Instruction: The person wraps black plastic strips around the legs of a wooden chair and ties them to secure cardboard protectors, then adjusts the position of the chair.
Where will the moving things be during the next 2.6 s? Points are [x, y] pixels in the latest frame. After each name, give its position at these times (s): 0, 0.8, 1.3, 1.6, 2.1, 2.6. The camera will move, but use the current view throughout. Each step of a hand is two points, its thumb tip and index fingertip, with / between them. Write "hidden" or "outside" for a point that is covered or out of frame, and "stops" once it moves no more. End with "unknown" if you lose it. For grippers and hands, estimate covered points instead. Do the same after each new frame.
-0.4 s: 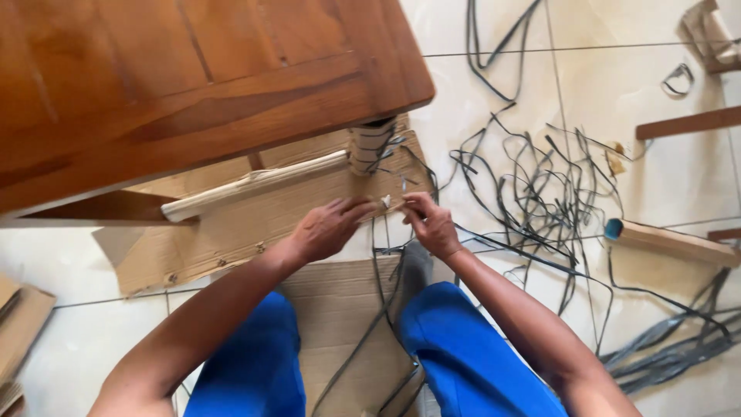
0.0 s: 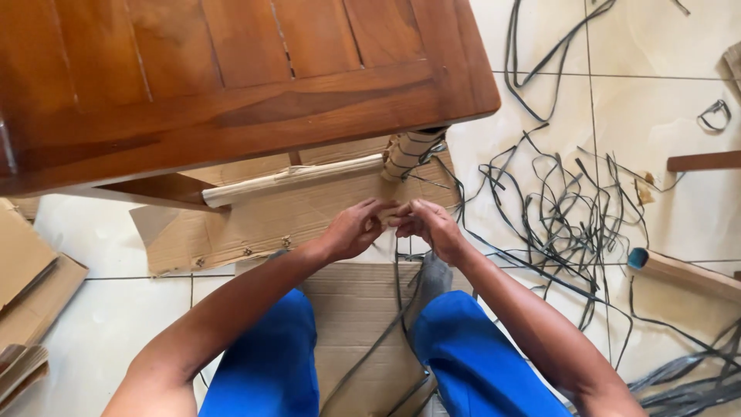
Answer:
short black plastic strip: [391, 222] [375, 227] [374, 205] [370, 212] [369, 208] [363, 159]
left hand: [383, 227]/[394, 211] [353, 184]/[362, 164] [345, 178]/[346, 163] [353, 169]/[345, 160] [360, 151]/[346, 152] [361, 151]/[355, 157]
right hand: [413, 203]/[398, 208] [374, 205]/[373, 214] [368, 178]/[361, 172] [366, 182]/[361, 170] [363, 173]/[359, 170] [367, 160]/[356, 166]

